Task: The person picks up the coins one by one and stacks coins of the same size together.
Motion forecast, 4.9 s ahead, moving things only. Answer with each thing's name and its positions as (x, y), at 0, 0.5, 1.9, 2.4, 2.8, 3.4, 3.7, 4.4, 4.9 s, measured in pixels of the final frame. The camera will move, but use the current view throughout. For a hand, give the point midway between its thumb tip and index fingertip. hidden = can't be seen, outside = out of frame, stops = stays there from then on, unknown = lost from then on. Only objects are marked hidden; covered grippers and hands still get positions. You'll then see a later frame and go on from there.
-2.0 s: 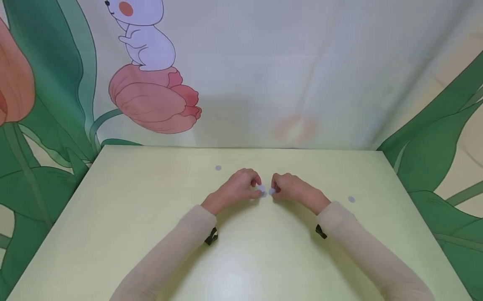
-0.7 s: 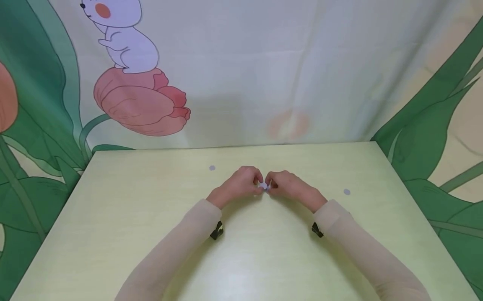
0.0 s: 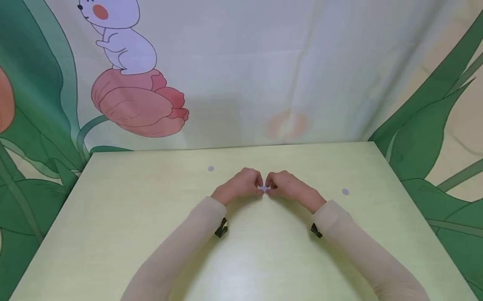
right hand: (260, 185) (259, 185) (264, 184) (264, 184) (289, 178) (336, 184) (337, 186) (329, 188) (330, 187)

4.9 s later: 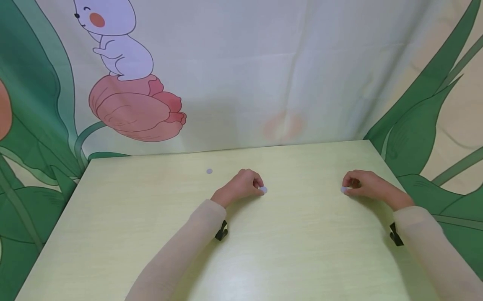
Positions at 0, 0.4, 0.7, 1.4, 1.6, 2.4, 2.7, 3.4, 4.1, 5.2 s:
small silver coin: (344, 190) (344, 189) (341, 188) (342, 188) (342, 189) (343, 189) (338, 187) (326, 185) (318, 185) (300, 186)
right hand: (328, 186) (328, 186) (327, 185) (324, 185) (324, 185) (327, 186) (323, 184) (312, 183) (305, 182) (289, 183)

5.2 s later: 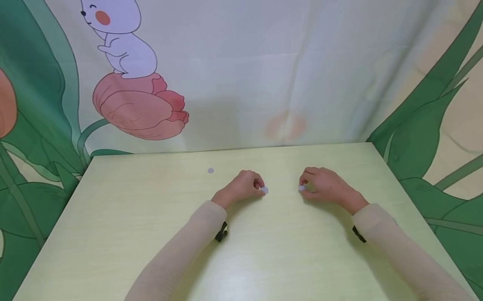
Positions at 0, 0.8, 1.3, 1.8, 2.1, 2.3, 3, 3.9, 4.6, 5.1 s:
small silver coin: (301, 188) (287, 189) (290, 190) (286, 189) (284, 190) (281, 190) stops
right hand: (290, 184) (277, 185) (279, 186) (277, 185) (274, 186) (272, 186) stops

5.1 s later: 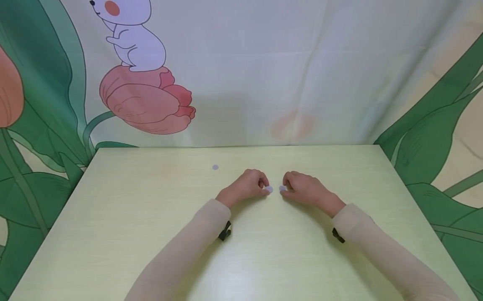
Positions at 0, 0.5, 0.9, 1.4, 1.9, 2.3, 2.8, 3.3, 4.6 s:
left hand: (260, 186) (260, 186) (260, 186) (260, 185) (260, 186) (260, 185) (257, 182) (230, 165) (214, 166)

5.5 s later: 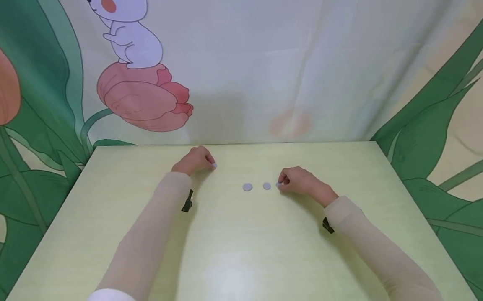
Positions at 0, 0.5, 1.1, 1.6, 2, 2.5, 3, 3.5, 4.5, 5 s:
small silver coin: (214, 166) (215, 166) (238, 166) (261, 166) (264, 168) (268, 169) (268, 172) (267, 175) (273, 178) (275, 181)
left hand: (212, 165) (213, 165) (231, 166) (253, 166) (256, 167) (259, 169) (259, 171) (259, 173) (263, 176) (266, 179)

